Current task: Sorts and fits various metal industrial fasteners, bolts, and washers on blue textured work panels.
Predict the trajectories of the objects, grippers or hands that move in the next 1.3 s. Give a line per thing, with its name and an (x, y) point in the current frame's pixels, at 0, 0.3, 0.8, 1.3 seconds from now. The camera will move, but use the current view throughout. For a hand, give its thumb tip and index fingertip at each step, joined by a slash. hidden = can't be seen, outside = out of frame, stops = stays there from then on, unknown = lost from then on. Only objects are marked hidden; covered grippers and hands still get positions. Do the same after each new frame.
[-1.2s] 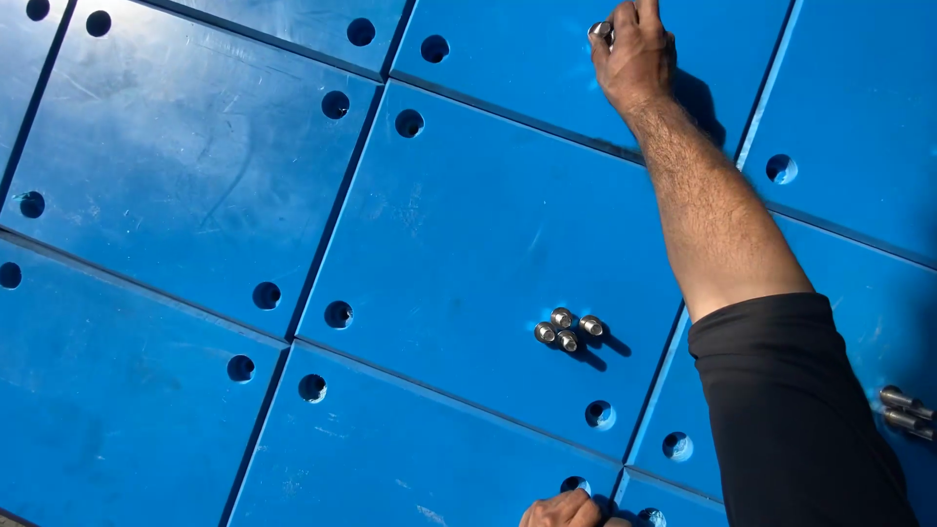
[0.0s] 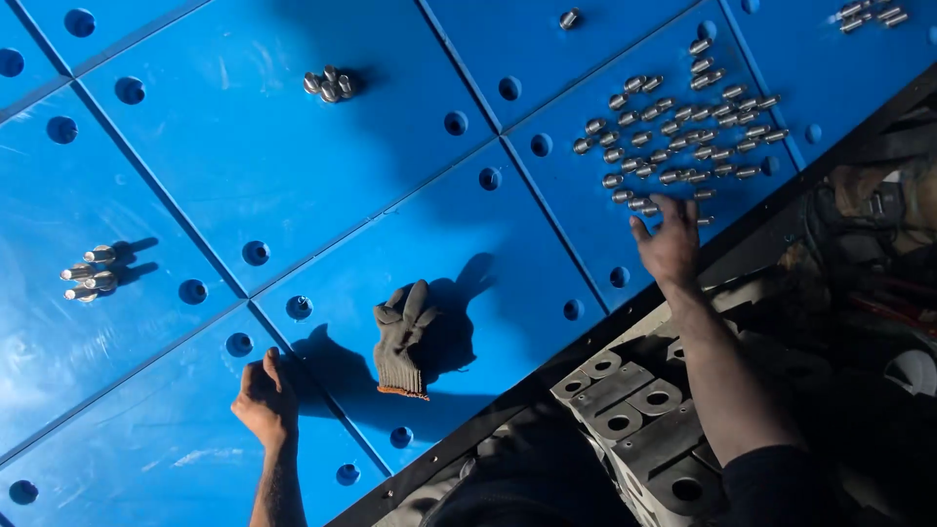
second bunch of steel bolts: (644, 206) (619, 207) (632, 170) (36, 1)
left hand: (271, 349)/(272, 368) (294, 352)/(287, 373) (372, 340)/(363, 358) (450, 324)/(443, 348)
right hand: (632, 220)/(653, 200) (613, 209)/(620, 196) (620, 168)/(627, 159) (50, 12)/outside

